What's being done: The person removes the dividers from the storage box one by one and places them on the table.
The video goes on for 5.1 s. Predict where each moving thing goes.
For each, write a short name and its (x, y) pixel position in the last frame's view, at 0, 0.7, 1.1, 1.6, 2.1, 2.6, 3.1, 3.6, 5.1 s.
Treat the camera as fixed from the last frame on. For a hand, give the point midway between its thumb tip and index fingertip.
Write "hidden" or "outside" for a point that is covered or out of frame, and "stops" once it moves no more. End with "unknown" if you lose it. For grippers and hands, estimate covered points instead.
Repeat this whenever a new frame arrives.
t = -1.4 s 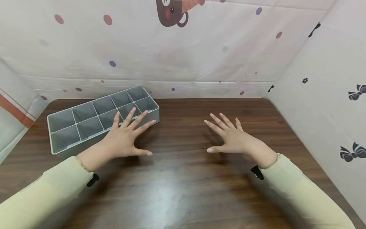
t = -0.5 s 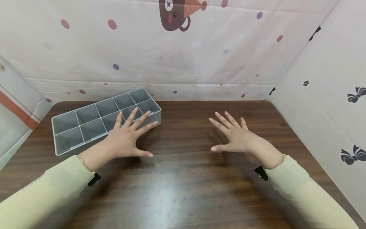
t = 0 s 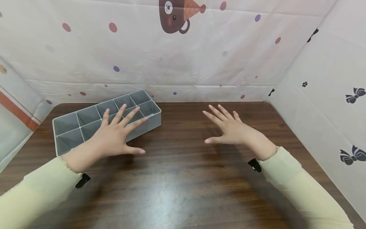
left hand: (145, 134) (120, 128) (98, 121) (64, 114) (47, 115) (44, 121) (52, 134) (52, 138) (56, 134)
right hand: (206, 126) (191, 115) (178, 106) (158, 99) (148, 96) (144, 97) (149, 99) (151, 101) (158, 103)

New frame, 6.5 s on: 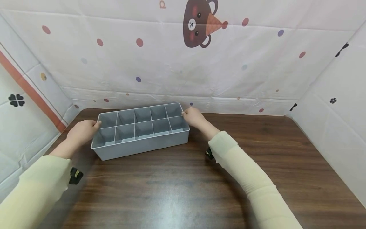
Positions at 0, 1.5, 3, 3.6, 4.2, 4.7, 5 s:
gray compartment storage box: (141, 130) (157, 128) (173, 127) (179, 126) (184, 125) (187, 125) (188, 124)
left hand: (96, 127) (117, 121) (134, 117) (140, 115) (145, 115) (149, 115) (150, 114)
right hand: (183, 114) (202, 120) (215, 115) (220, 115) (225, 115) (228, 116) (229, 115)

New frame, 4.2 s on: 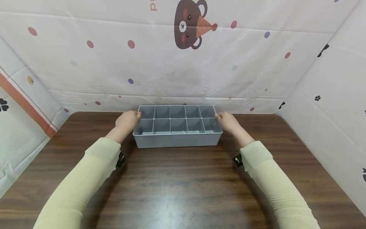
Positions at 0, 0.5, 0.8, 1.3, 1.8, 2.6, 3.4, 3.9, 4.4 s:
right hand: (217, 114) (220, 116) (222, 114) (223, 114) (223, 115) (222, 116) (221, 111) (214, 117) (209, 126)

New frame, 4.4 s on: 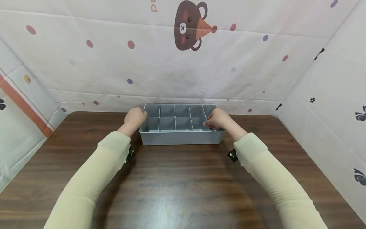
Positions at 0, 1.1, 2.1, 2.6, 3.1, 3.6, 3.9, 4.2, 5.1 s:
right hand: (207, 127) (210, 124) (210, 123) (210, 121) (210, 120) (212, 118) (212, 117) (212, 114) (215, 110)

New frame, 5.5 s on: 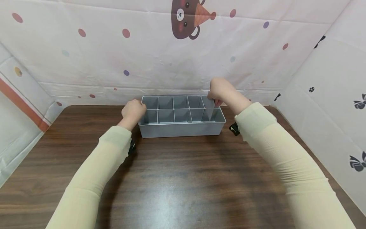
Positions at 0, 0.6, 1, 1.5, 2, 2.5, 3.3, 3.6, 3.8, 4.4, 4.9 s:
gray square divider: (209, 107) (203, 97) (188, 104) (167, 119) (158, 139) (155, 149) (150, 151) stops
right hand: (216, 97) (207, 87) (189, 93) (166, 108) (156, 130) (152, 140) (149, 145) (148, 145) (148, 146) (150, 146) (150, 139)

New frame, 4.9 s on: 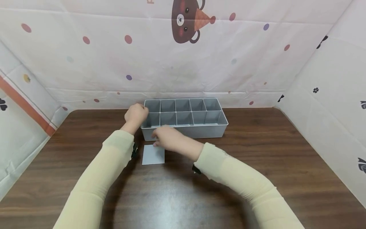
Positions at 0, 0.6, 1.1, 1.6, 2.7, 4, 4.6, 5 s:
right hand: (153, 142) (187, 112) (193, 118) (193, 119) (193, 118) (194, 114) (194, 110) (194, 108)

